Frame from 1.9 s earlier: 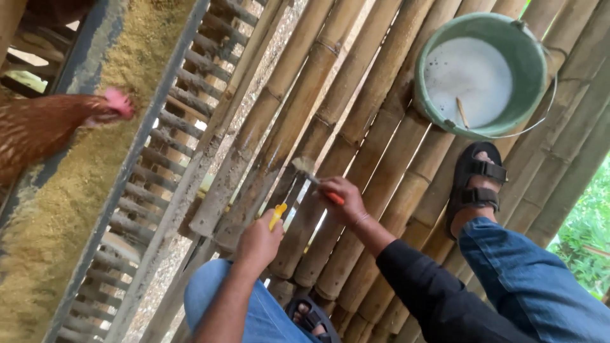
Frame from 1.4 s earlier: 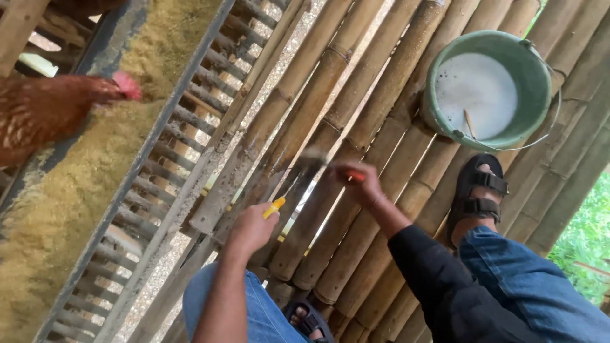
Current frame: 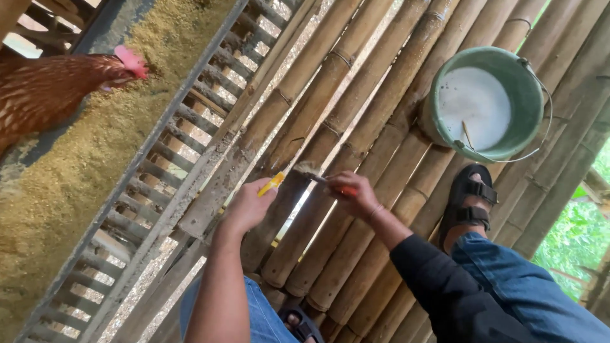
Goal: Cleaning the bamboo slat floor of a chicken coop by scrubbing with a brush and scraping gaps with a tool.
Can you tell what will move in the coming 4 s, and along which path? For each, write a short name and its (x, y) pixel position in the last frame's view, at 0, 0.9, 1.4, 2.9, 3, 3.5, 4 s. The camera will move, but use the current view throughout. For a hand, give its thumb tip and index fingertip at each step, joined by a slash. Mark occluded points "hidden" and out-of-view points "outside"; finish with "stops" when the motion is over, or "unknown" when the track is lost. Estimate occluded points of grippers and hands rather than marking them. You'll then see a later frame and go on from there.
orange-handled paintbrush: (323, 180) (343, 160) (356, 136) (381, 115) (407, 103) (486, 103) (336, 159)
left hand: (278, 196)/(278, 188) (279, 197)/(280, 188) (285, 196)/(284, 188) (288, 192)/(291, 184) (281, 196)/(286, 191) (267, 198)/(265, 186) (283, 201)/(279, 192)
right hand: (326, 191)/(327, 186) (344, 182)/(340, 180) (352, 143)/(353, 138) (374, 120)/(377, 111) (397, 115)/(404, 101) (478, 93)/(485, 95) (337, 158)/(340, 152)

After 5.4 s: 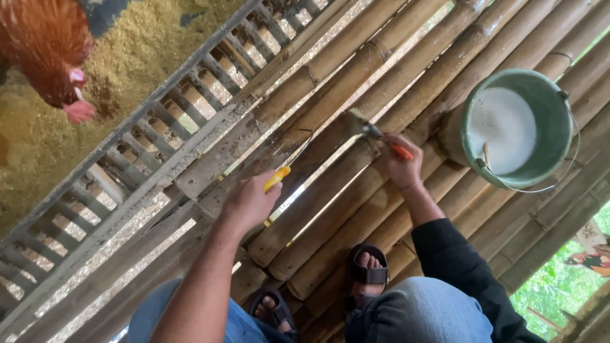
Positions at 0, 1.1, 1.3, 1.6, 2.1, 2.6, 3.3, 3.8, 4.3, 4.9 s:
orange-handled paintbrush: (378, 136) (325, 191) (371, 149) (331, 190) (363, 153) (378, 136) (386, 132) (377, 132) (337, 169) (321, 182)
left hand: (281, 191)/(275, 184) (281, 186)/(277, 176) (281, 188)/(277, 179) (287, 185)/(280, 174) (290, 186)/(284, 175) (287, 190)/(280, 178) (281, 190)/(277, 180) (279, 190)/(276, 182) stops
right hand: (377, 143)/(380, 139) (335, 201)/(329, 200) (370, 166)/(365, 155) (335, 204)/(329, 208) (359, 180)/(357, 174) (378, 159)/(373, 146) (382, 144)/(382, 140) (376, 140)/(377, 133) (346, 175)/(342, 171) (337, 190)/(331, 184)

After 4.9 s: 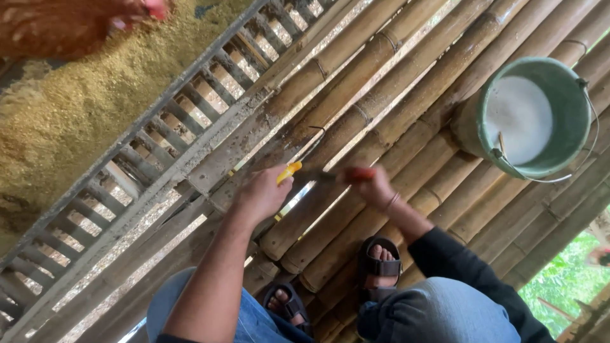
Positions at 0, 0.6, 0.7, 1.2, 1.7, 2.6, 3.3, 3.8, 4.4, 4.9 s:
orange-handled paintbrush: (334, 176) (320, 194) (346, 161) (331, 184) (540, 120) (361, 141) (374, 126) (375, 117) (346, 133) (329, 152)
yellow-handled metal hook scraper: (297, 163) (300, 160) (301, 160) (308, 156) (317, 151) (294, 156) (289, 168) (285, 169) (279, 170) (278, 170)
left hand: (290, 186)/(287, 179) (296, 185)/(291, 176) (296, 185)/(291, 175) (304, 180)/(299, 171) (309, 170)/(302, 158) (289, 180)/(287, 176) (281, 187)/(282, 188) (276, 186)/(279, 187) (271, 188)/(273, 190) (270, 191)/(271, 191)
right hand: (350, 184)/(343, 178) (329, 202)/(325, 199) (365, 168)/(355, 164) (333, 193)/(333, 190) (536, 123)/(542, 124) (361, 139)/(365, 133) (367, 128)/(369, 123) (373, 117)/(376, 113) (333, 133)/(340, 130) (322, 152)/(322, 152)

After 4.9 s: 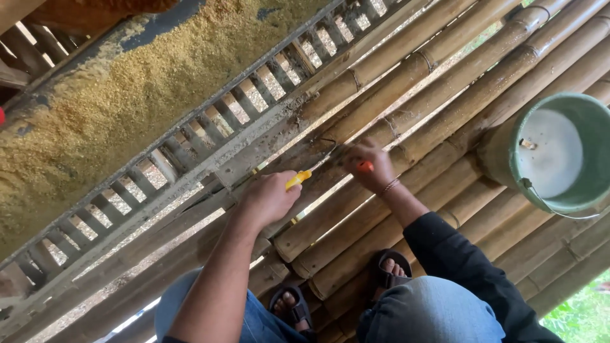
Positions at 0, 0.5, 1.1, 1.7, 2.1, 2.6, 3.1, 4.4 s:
orange-handled paintbrush: (354, 161) (350, 155) (387, 129) (350, 182) (355, 179) (361, 181) (389, 155) (414, 139)
yellow-handled metal hook scraper: (307, 172) (308, 173) (303, 177) (303, 175) (307, 175) (313, 174) (314, 172) (321, 170)
left hand: (297, 191)/(297, 192) (299, 194)/(298, 195) (294, 193)/(293, 193) (294, 191)/(293, 191) (298, 193)/(296, 190) (304, 190)/(302, 188) (304, 191)/(303, 188) (312, 190)/(310, 183)
right hand: (346, 160)/(347, 160) (344, 158)/(350, 156) (380, 128)/(384, 127) (345, 186)/(347, 182) (354, 184)/(358, 182) (357, 186)/(361, 180) (383, 174)/(382, 171) (404, 152)/(407, 144)

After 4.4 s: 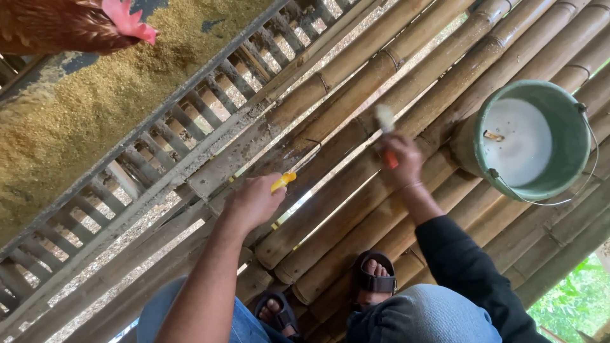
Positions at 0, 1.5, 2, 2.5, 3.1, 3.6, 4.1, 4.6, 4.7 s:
orange-handled paintbrush: (387, 136) (345, 146) (403, 93) (324, 174) (322, 187) (362, 160) (561, 148) (561, 163) (462, 169)
yellow-handled metal hook scraper: (292, 174) (281, 166) (280, 167) (289, 166) (292, 163) (302, 163) (335, 161) stops
left hand: (283, 194)/(283, 188) (274, 188)/(273, 187) (271, 188)/(272, 184) (281, 188)/(278, 187) (284, 184)/(284, 182) (295, 183)/(295, 176) (323, 173)/(320, 160) (324, 174)/(321, 160) (328, 182)/(327, 172)
right hand: (379, 149)/(381, 142) (336, 158)/(335, 156) (393, 96)/(397, 86) (338, 182)/(331, 176) (319, 201)/(318, 196) (352, 174)/(356, 172) (557, 138)/(564, 141) (559, 155)/(564, 159) (456, 169)/(460, 160)

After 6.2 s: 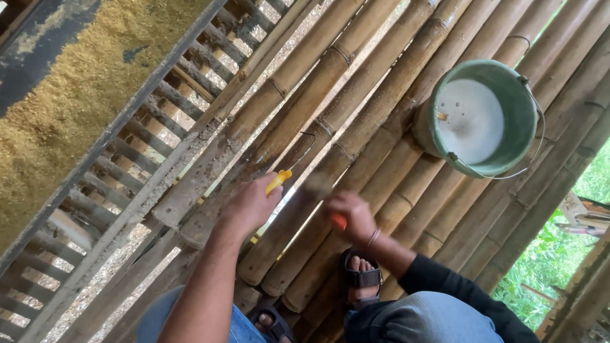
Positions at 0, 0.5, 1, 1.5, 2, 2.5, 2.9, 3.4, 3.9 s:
orange-handled paintbrush: (326, 201) (384, 147) (349, 186) (314, 233) (345, 173) (370, 123) (288, 206) (347, 136) (382, 122)
yellow-handled metal hook scraper: (288, 171) (288, 177) (291, 177) (290, 177) (283, 176) (273, 179) (270, 177) (267, 178) (282, 179)
left hand: (283, 196)/(280, 186) (282, 199)/(281, 193) (285, 198)/(285, 194) (283, 203)/(280, 195) (277, 202)/(274, 192) (268, 205)/(266, 193) (264, 199)/(265, 190) (261, 207)/(260, 195) (275, 207)/(271, 195)
right hand: (331, 217)/(327, 213) (375, 153)/(376, 149) (354, 191)/(351, 188) (320, 246)/(318, 239) (349, 193)/(342, 185) (367, 129)/(366, 126) (291, 219)/(294, 209) (338, 148)/(337, 143) (374, 128)/(377, 125)

